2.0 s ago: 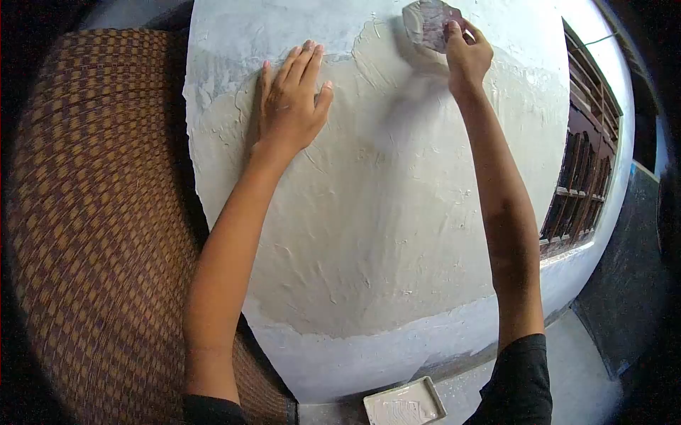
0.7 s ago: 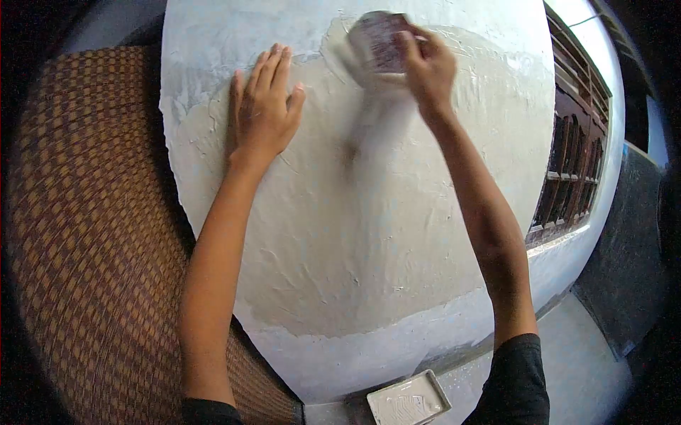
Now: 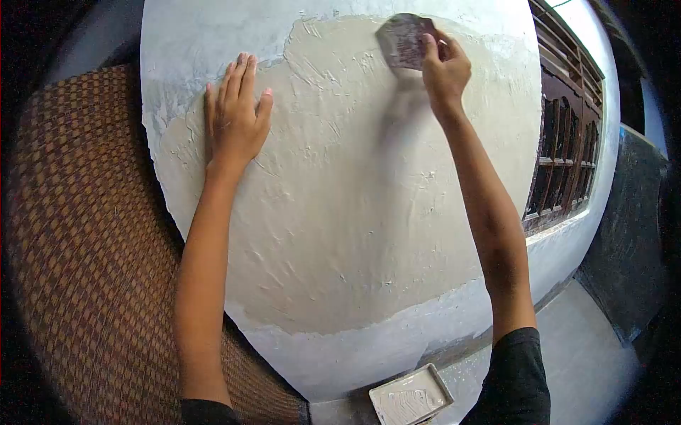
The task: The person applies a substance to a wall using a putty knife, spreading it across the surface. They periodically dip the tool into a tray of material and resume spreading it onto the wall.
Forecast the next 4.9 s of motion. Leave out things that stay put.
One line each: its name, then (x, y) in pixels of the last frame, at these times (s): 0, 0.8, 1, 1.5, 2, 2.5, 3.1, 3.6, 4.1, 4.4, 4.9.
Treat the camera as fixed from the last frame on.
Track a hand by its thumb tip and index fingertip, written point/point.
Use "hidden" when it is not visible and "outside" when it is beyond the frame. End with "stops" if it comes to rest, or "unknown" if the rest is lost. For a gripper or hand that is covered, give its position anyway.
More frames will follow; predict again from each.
reddish plastic putty scraper: (406, 42) (475, 68) (415, 63) (403, 75) (483, 136) (442, 283) (435, 356) (407, 394) (390, 396) (400, 413) (402, 420)
right hand: (432, 40)/(438, 36) (487, 70)/(489, 71) (436, 61)/(439, 57) (431, 68)/(432, 61) (498, 139)/(492, 137) (456, 279)/(450, 276) (444, 351)/(439, 352) (414, 391)/(411, 391) (399, 400)/(391, 398) (410, 412)/(400, 411) (410, 417)/(402, 417)

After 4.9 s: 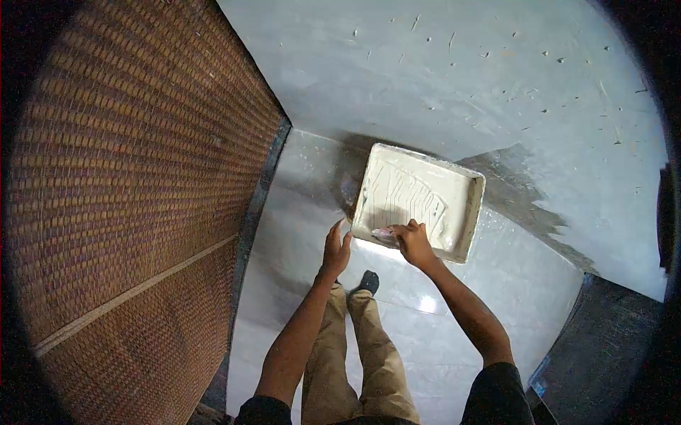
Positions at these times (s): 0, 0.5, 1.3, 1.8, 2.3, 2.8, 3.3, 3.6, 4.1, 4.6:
reddish plastic putty scraper: (386, 235) (388, 226) (444, 198) hidden hidden hidden hidden hidden hidden hidden
right hand: (399, 238)/(389, 228) (395, 220)/(388, 215) (470, 202)/(457, 180) unknown

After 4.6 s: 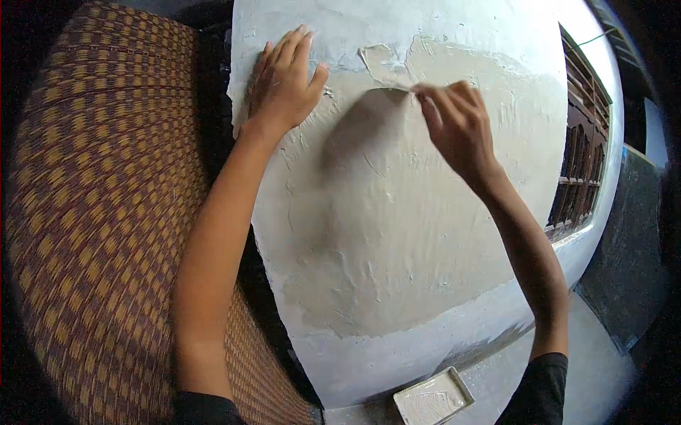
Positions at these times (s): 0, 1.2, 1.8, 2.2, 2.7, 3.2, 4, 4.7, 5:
reddish plastic putty scraper: (402, 88) (441, 52) (437, 59) (448, 61) (417, 63) (418, 63) (416, 94) (432, 53) (436, 51)
left hand: (322, 63)/(310, 31) (324, 75)/(313, 42) stops
right hand: (424, 101)/(420, 91) (450, 54)/(449, 46) (449, 60)/(449, 50) (458, 63)/(456, 54) (437, 59)/(438, 49) (441, 61)/(441, 52) (442, 82)/(443, 68) (443, 49)/(443, 43) (448, 50)/(446, 43)

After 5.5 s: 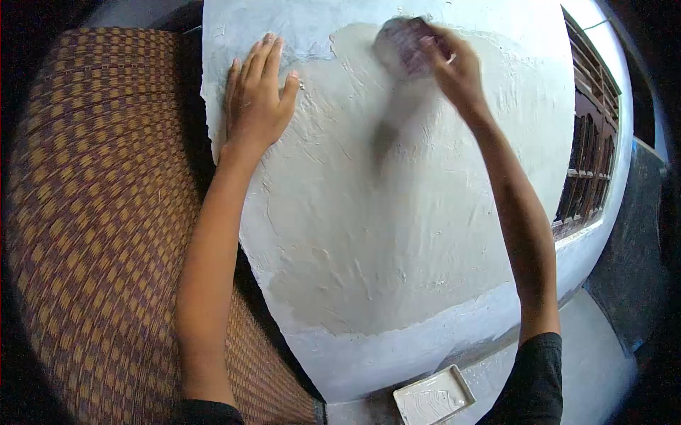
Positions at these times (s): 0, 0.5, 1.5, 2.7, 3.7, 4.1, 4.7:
reddish plastic putty scraper: (406, 47) (417, 28) (411, 28) (482, 55) (403, 26) (411, 25) (404, 29)
right hand: (426, 41)/(429, 26) (432, 23)/(432, 15) (438, 26)/(441, 18) (494, 54)/(495, 47) (426, 16)/(424, 12) (435, 20)/(434, 12) (435, 21)/(437, 14)

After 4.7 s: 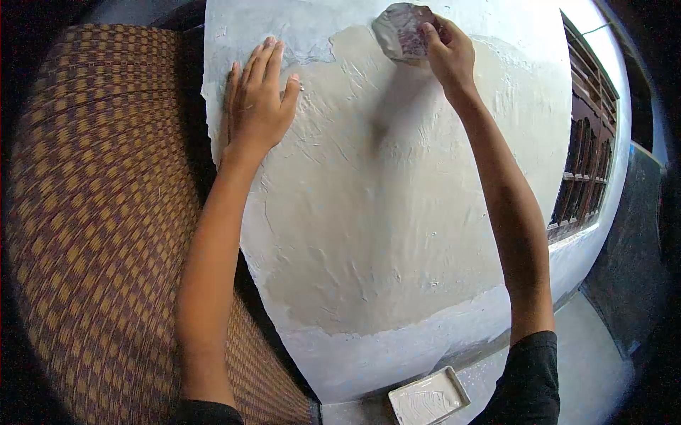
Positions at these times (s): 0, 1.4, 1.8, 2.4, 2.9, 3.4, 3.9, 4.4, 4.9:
reddish plastic putty scraper: (404, 32) (470, 42) (395, 27) (423, 33) (435, 28) (392, 54) (384, 70) (394, 90) (510, 130)
right hand: (435, 24)/(437, 17) (482, 39)/(484, 33) (419, 17)/(420, 12) (440, 29)/(444, 23) (450, 30)/(452, 24) (421, 48)/(427, 37) (416, 62)/(419, 51) (420, 86)/(420, 70) (521, 134)/(521, 133)

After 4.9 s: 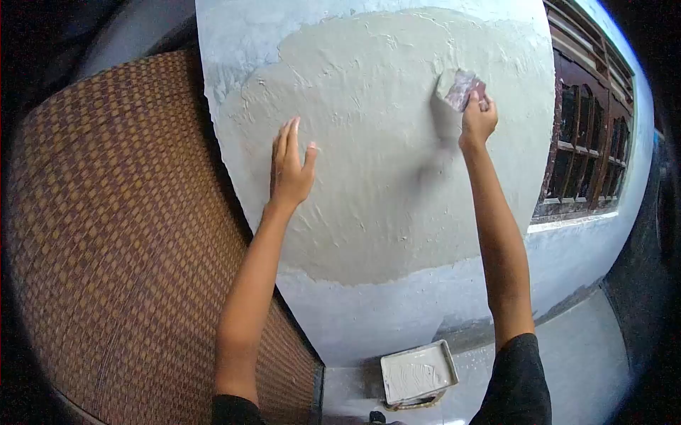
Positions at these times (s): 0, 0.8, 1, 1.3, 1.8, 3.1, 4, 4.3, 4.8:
reddish plastic putty scraper: (462, 90) (418, 286) (430, 322) (434, 359) (412, 363) (404, 394) (405, 394) (411, 388) (405, 341)
left hand: (312, 144)/(294, 119) (385, 292)/(380, 280) (396, 325)/(390, 316) (391, 368)/(385, 362) (393, 400)/(384, 395) (387, 402)/(379, 399) (380, 403)/(373, 400) (377, 392)/(370, 389) (350, 337)/(345, 327)
right hand: (472, 93)/(477, 92) (430, 282)/(427, 277) (438, 319)/(435, 315) (439, 358)/(437, 356) (420, 365)/(417, 362) (408, 392)/(403, 391) (403, 389)/(402, 389) (411, 384)/(408, 384) (415, 340)/(408, 334)

